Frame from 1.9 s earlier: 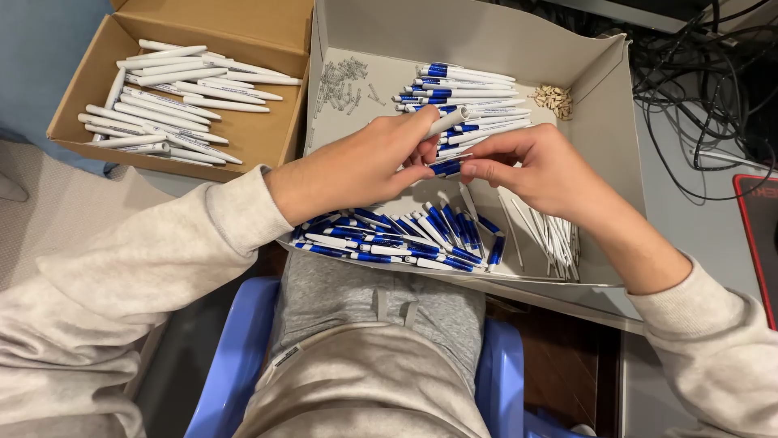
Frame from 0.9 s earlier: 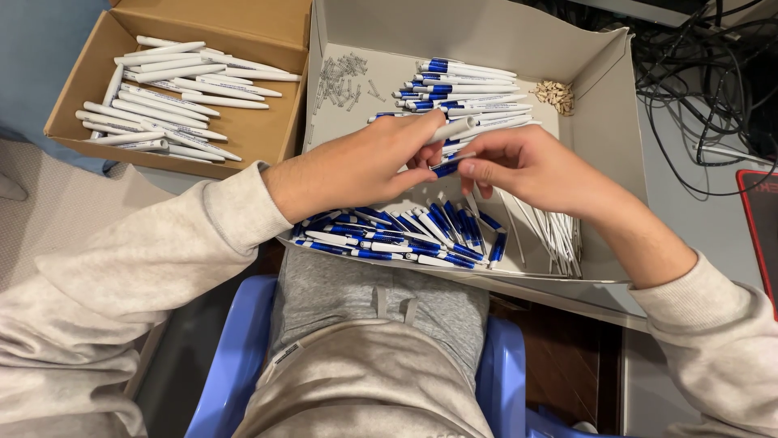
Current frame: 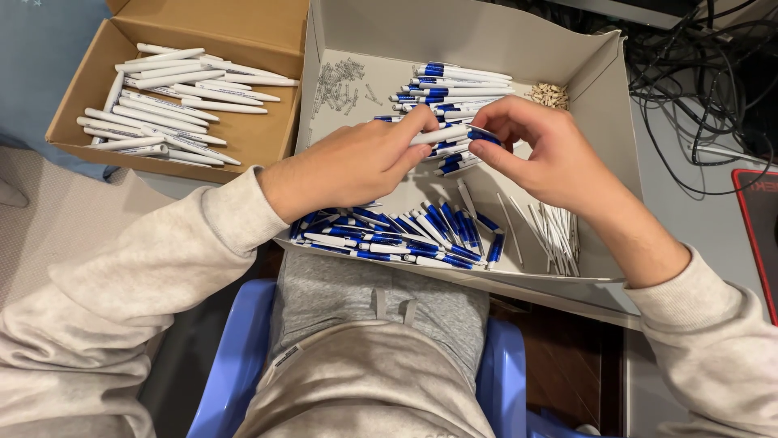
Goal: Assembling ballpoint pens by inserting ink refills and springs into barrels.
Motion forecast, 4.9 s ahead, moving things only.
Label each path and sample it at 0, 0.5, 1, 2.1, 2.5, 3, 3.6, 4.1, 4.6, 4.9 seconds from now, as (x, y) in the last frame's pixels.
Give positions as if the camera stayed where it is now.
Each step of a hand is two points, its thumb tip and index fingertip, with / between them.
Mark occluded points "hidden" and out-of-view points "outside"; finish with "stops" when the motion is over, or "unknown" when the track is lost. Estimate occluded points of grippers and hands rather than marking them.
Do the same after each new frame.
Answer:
white pen barrel: (434, 136) (433, 142) (429, 151) (434, 151) (429, 153) (423, 173) (415, 170) stops
blue pen top with white clip: (484, 136) (487, 141) (481, 150) (477, 151) (475, 157) (468, 178) stops
left hand: (419, 150)/(429, 141) (417, 152)/(428, 143) (417, 159)/(426, 152) (420, 154)/(441, 147) (424, 156)/(441, 152) (418, 176)/(431, 171) (415, 179)/(425, 168) (416, 177)/(417, 170) (419, 175)/(422, 170) (414, 177)/(423, 164)
right hand: (480, 145)/(474, 125) (479, 147)/(478, 129) (468, 154)/(467, 142) (475, 162)/(473, 144) (474, 166)/(468, 150) (464, 192)/(456, 172) (465, 185)/(461, 167) (459, 191)/(459, 157) (456, 192)/(460, 154) (473, 166)/(477, 200)

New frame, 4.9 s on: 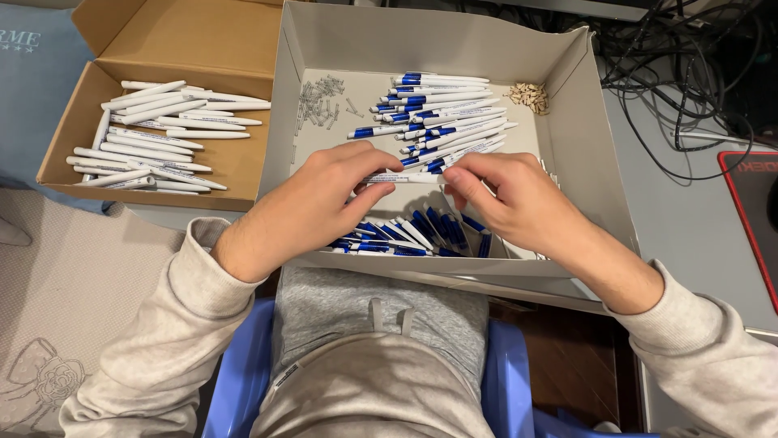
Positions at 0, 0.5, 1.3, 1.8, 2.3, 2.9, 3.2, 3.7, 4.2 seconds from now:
left hand: (391, 187)/(401, 173) (390, 183)/(392, 176) (391, 185)/(392, 176) (389, 183)/(392, 176) (388, 183)/(393, 180) (387, 183)/(392, 179) (387, 184)/(394, 179) (387, 184)/(394, 179) (389, 190)/(384, 191)
right hand: (449, 171)/(457, 204) (445, 180)/(445, 180) (443, 185)/(440, 174) (444, 189)/(439, 171) (445, 187)/(438, 169) (443, 188)/(438, 173) (443, 186)/(437, 174) (436, 202)/(432, 163) (446, 186)/(447, 192)

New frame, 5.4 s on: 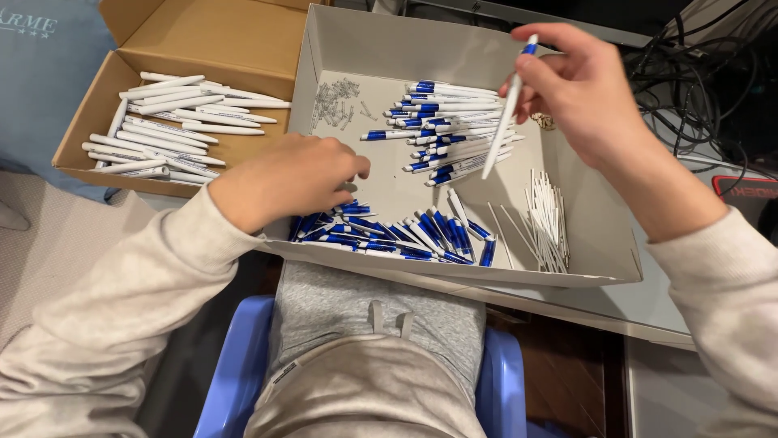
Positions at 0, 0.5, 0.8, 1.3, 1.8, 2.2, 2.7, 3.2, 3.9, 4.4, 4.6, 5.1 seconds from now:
white pen barrel: (502, 125) (484, 116) (479, 118) (473, 122) hidden hidden hidden hidden hidden hidden hidden hidden
blue pen top with white clip: (529, 50) (499, 46) (479, 47) (437, 122) hidden hidden hidden hidden hidden hidden hidden hidden
thin white ink refill: hidden hidden hidden hidden hidden hidden hidden (510, 231) (504, 195) (491, 185) (490, 182) (473, 223)
left hand: (345, 193)/(353, 179) (337, 208)/(336, 196) (331, 199)/(336, 199) (340, 195)/(336, 198) (336, 205)/(337, 200) (349, 193)/(347, 189) (333, 149)/(336, 142) (336, 134)/(343, 120) (316, 143)/(338, 150) (318, 144)/(329, 156) (322, 140)/(329, 157) (324, 136)/(331, 158)
right hand: (519, 63)/(509, 41) (489, 49)/(480, 45) (484, 56)/(461, 22) (452, 123)/(448, 117) (505, 117)/(510, 119) (496, 216)/(516, 221) (495, 229)/(506, 232) (500, 220)/(508, 222) (499, 199)/(501, 194) (490, 191)/(482, 173) (491, 187)/(481, 179) (477, 241)/(466, 234)

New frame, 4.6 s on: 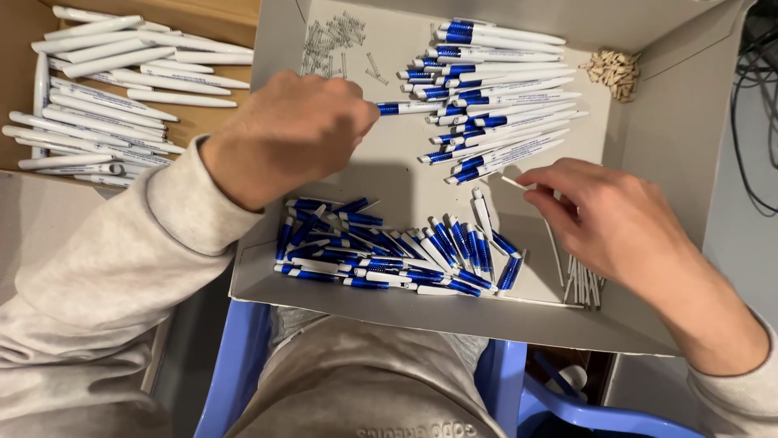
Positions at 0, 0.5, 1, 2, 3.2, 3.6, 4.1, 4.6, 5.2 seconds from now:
thin white ink refill: (532, 191) (501, 243) (486, 265) (478, 269) (473, 275) (463, 273) (474, 266) (481, 249) (533, 191)
left hand: (314, 117)/(323, 145) (316, 114)/(326, 141) (283, 117)/(306, 143) (280, 119)/(298, 144) (301, 126)/(301, 153) (309, 122)/(306, 153) (303, 136)/(303, 157) (309, 140)/(304, 159) (428, 176)/(422, 153)
right hand: (532, 199)/(521, 183) (502, 268)/(489, 252) (485, 282)/(500, 272) (479, 271)/(499, 271) (503, 258)/(472, 262) (498, 261)/(476, 272) (497, 245)/(497, 262) (481, 248)/(501, 249) (513, 209)/(507, 200)

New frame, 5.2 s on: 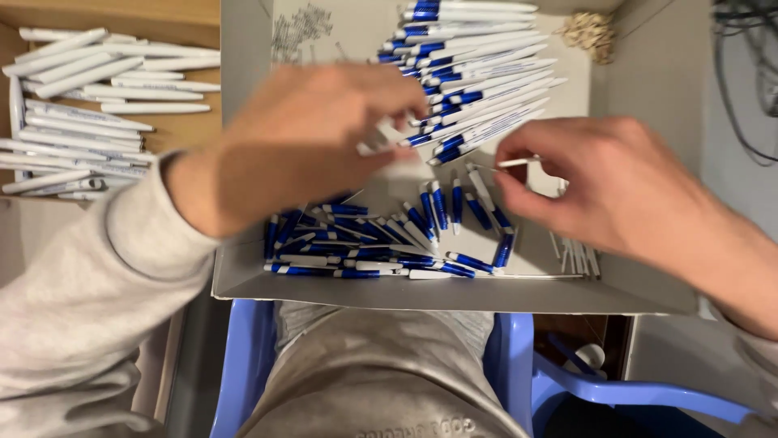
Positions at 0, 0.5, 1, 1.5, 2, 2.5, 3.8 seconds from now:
thin white ink refill: (525, 161) (492, 160) (582, 87) (548, 110) (536, 108) (529, 110) (496, 147)
small metal spring: hidden (451, 165) (431, 126) (435, 106) (441, 107) (446, 115) (452, 140)
left hand: (416, 154)/(407, 131) (446, 167)/(448, 166) (428, 120)/(434, 122) (433, 104)/(434, 105) (434, 106)/(434, 111) (444, 114)/(444, 115) (446, 141)/(429, 140)
right hand: (506, 181)/(500, 173) (471, 180)/(468, 167) (550, 84)/(532, 84) (525, 114)/(516, 96) (517, 111)/(509, 99) (509, 115)/(501, 100) (470, 152)/(462, 180)

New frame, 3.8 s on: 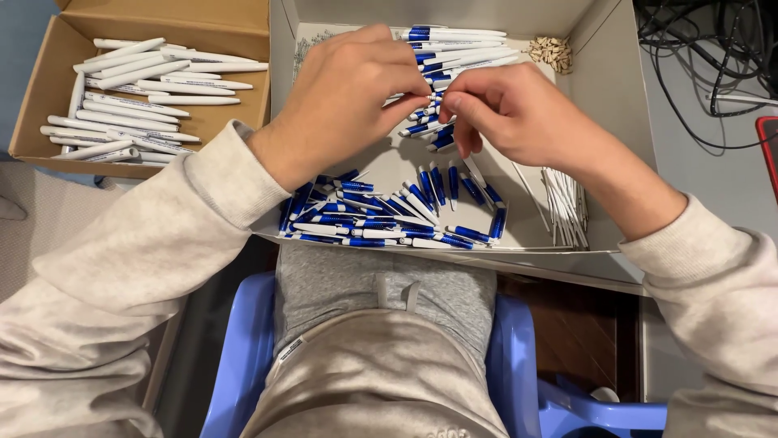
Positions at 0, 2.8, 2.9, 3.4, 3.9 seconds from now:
thin white ink refill: (468, 95) (430, 115) (430, 112) (448, 105) (472, 97)
small metal spring: (433, 96) hidden hidden (408, 102) (437, 93)
left hand: (428, 97)/(414, 98) (400, 105)/(394, 111) (404, 106)/(396, 112) (421, 107)/(415, 86) (182, 63)/(179, 56)
right hand: (448, 100)/(444, 129) (610, 71)/(605, 59) (602, 50)/(597, 37) (453, 110)/(452, 107) (470, 98)/(468, 97)

